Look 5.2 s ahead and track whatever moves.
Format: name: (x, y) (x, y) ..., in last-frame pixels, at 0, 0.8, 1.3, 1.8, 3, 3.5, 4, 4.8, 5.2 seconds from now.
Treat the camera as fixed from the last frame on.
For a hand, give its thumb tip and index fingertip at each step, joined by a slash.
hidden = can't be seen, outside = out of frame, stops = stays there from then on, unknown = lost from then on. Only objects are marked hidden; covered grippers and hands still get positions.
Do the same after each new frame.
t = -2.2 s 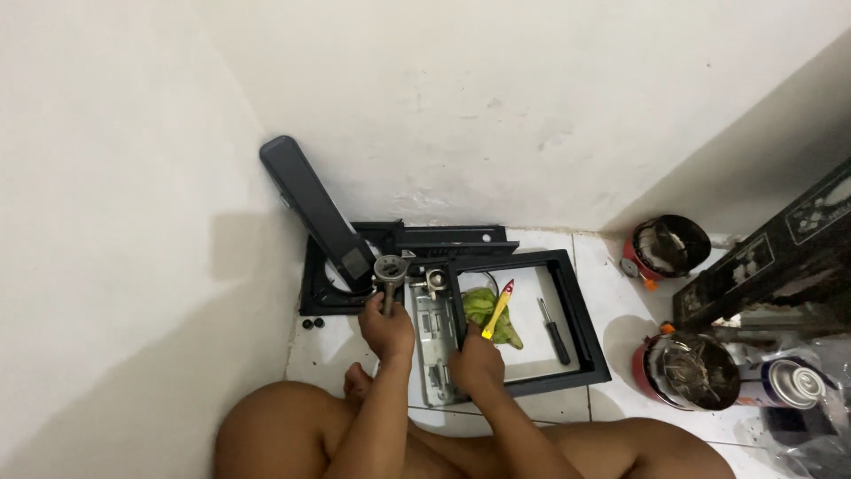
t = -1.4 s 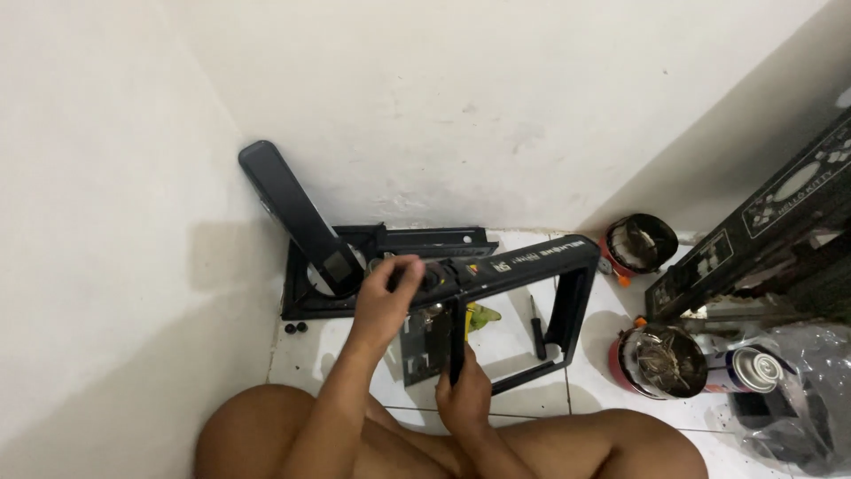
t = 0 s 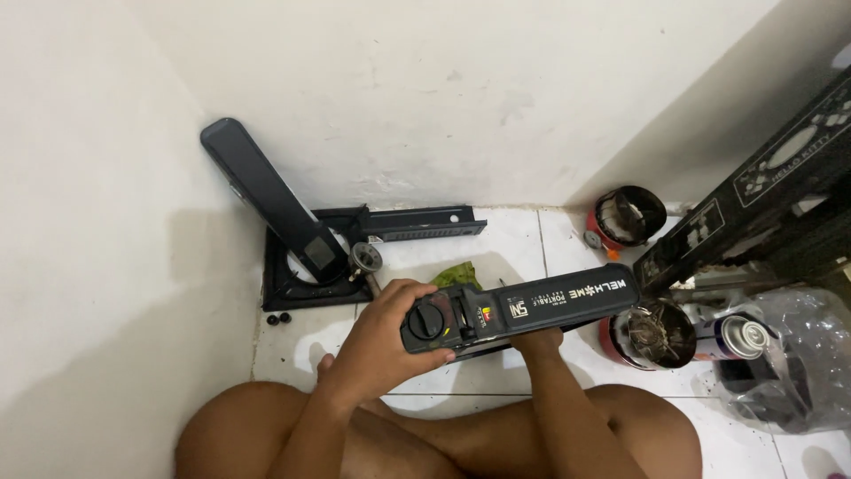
black portable gas stove body with metal tray: (499, 313) (504, 316) (506, 322) (476, 309) (527, 358) (571, 398) (586, 395) (561, 386) (567, 381)
black-handled screwdriver: hidden hidden (513, 359) (492, 370) (522, 313) (578, 329) (563, 318) (585, 320) (545, 409)
left hand: (445, 358)/(435, 292) (446, 361)/(434, 292) (448, 371)/(437, 297) (438, 321)/(412, 291) (411, 292)/(412, 279) (450, 327)/(450, 295) (456, 333)/(457, 318) (448, 332)/(449, 313) (447, 335)/(446, 315)
right hand: (494, 351)/(493, 331) (494, 342)/(491, 338) (499, 362)/(494, 353) (454, 380)/(482, 381) (509, 330)/(527, 340) (580, 371)/(594, 369) (566, 357)/(582, 350) (555, 330)/(558, 316) (525, 418)/(514, 398)

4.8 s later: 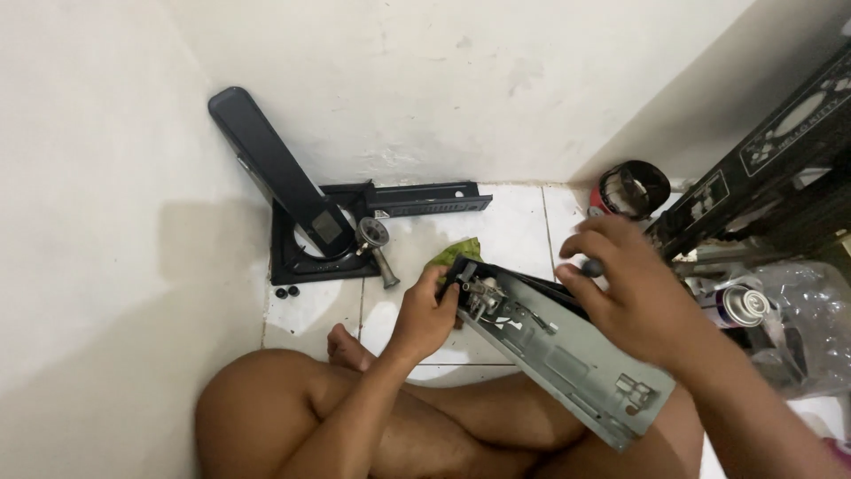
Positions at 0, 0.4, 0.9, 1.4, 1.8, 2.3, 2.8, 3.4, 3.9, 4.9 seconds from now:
black-handled screwdriver: (592, 269) (551, 357) (520, 349) (505, 353) (504, 349) (503, 345) (498, 347) (498, 339) (500, 343) (503, 345)
left hand: (456, 290)/(455, 273) (454, 293)/(452, 275) (464, 302)/(466, 283) (466, 306)/(471, 287) (464, 308)/(470, 285) (467, 304)/(474, 288) stops
right hand: (563, 276)/(565, 264) (532, 365)/(521, 348) (511, 359)/(510, 331) (500, 367)/(511, 360) (500, 358)/(504, 351) (502, 357)/(503, 350) (493, 359)/(503, 352) (502, 346)/(494, 364) (489, 353)/(499, 345) (491, 349)/(499, 342)

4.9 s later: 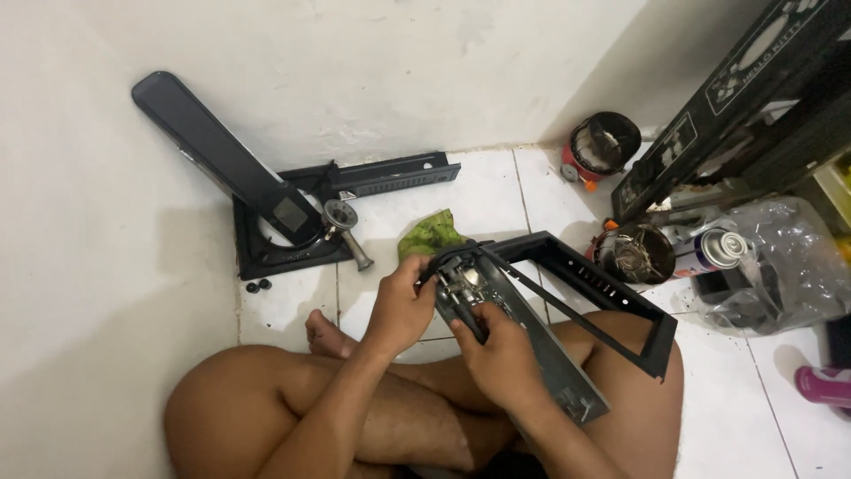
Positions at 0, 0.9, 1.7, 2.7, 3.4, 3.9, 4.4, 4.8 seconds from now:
right hand: (459, 329)/(468, 320) (458, 319)/(463, 347) (475, 316)/(462, 311) (472, 324)/(467, 319) (462, 328)/(468, 309) (465, 331)/(470, 311) (465, 326)/(471, 317) (475, 312)/(468, 318)

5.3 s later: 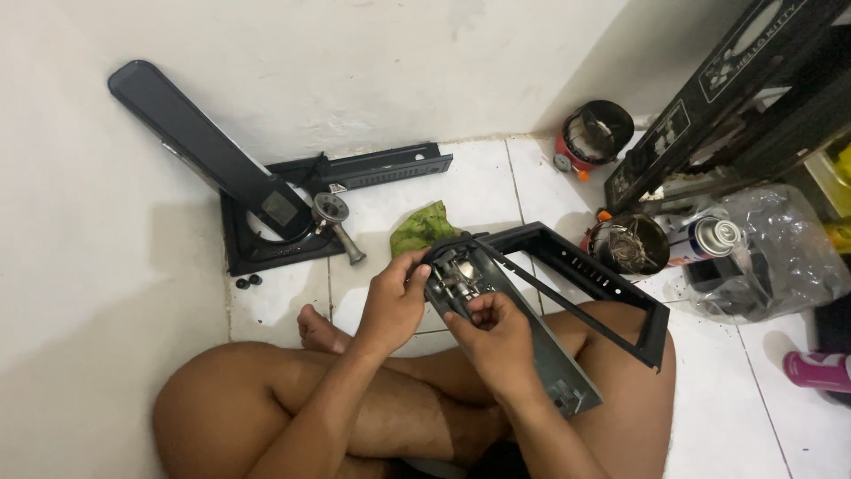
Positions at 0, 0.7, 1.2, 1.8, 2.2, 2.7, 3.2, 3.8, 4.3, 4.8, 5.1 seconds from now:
black-handled screwdriver: (463, 310) (470, 317) (471, 320) (469, 320) (471, 321) (470, 328) (464, 318) (470, 320) (466, 314) stops

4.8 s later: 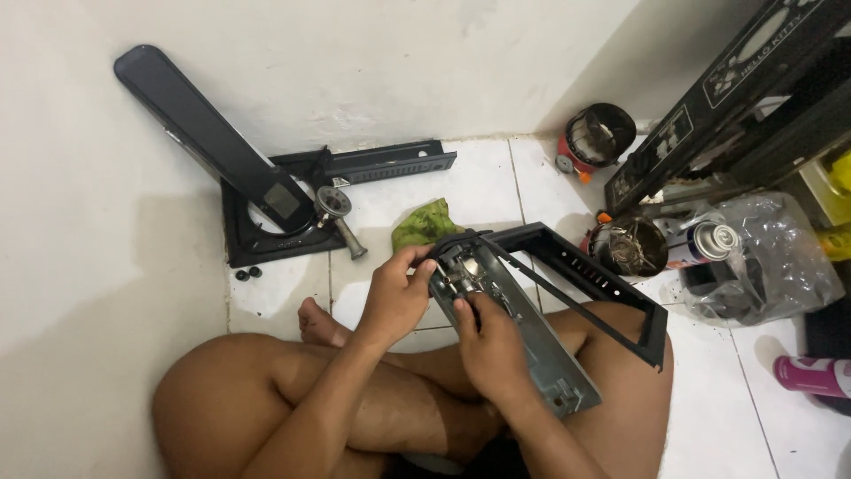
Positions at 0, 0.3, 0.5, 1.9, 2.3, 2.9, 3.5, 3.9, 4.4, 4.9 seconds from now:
left hand: (430, 267)/(436, 255) (430, 267)/(436, 254) (430, 267)/(436, 253) (428, 259)/(435, 245) (429, 261)/(436, 246) (428, 261)/(433, 246) (429, 261)/(434, 247) (429, 262)/(434, 249) (428, 260)/(432, 246) (421, 260)/(424, 241)
right hand: (460, 308)/(461, 307) (464, 309)/(464, 309) (463, 308)/(463, 309) (455, 309)/(475, 313) (463, 303)/(472, 304) (469, 292)/(480, 293) (451, 303)/(481, 290) (476, 289)/(479, 287) (454, 301)/(481, 287) (464, 313)/(471, 282)

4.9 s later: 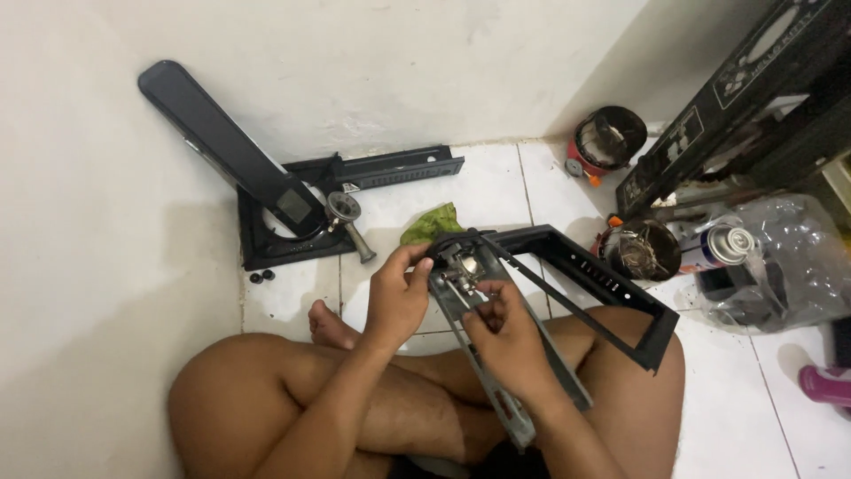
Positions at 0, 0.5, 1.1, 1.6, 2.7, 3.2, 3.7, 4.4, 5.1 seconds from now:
black portable gas stove body with metal tray: (539, 311) (530, 308) (553, 312) (541, 310) (501, 285) (507, 294) (534, 290) (605, 359) (600, 355)
black-handled screwdriver: (475, 310) (479, 334) (455, 317) (524, 341) (512, 317) (530, 324) (546, 328) (613, 382) (616, 380)
left hand: (427, 267)/(430, 248) (424, 264)/(419, 242) (441, 265)/(441, 244) (436, 268)/(435, 257) (411, 243)/(395, 223) (414, 233)/(406, 220) (420, 239)/(408, 214) (459, 300)/(472, 284) (458, 307)/(469, 296)
right hand: (469, 320)/(477, 290) (459, 335)/(455, 329) (461, 329)/(456, 282) (500, 335)/(508, 329) (500, 325)/(504, 321) (518, 331)/(524, 333) (543, 334)/(545, 319) (616, 414)/(607, 393) (620, 410)/(612, 396)

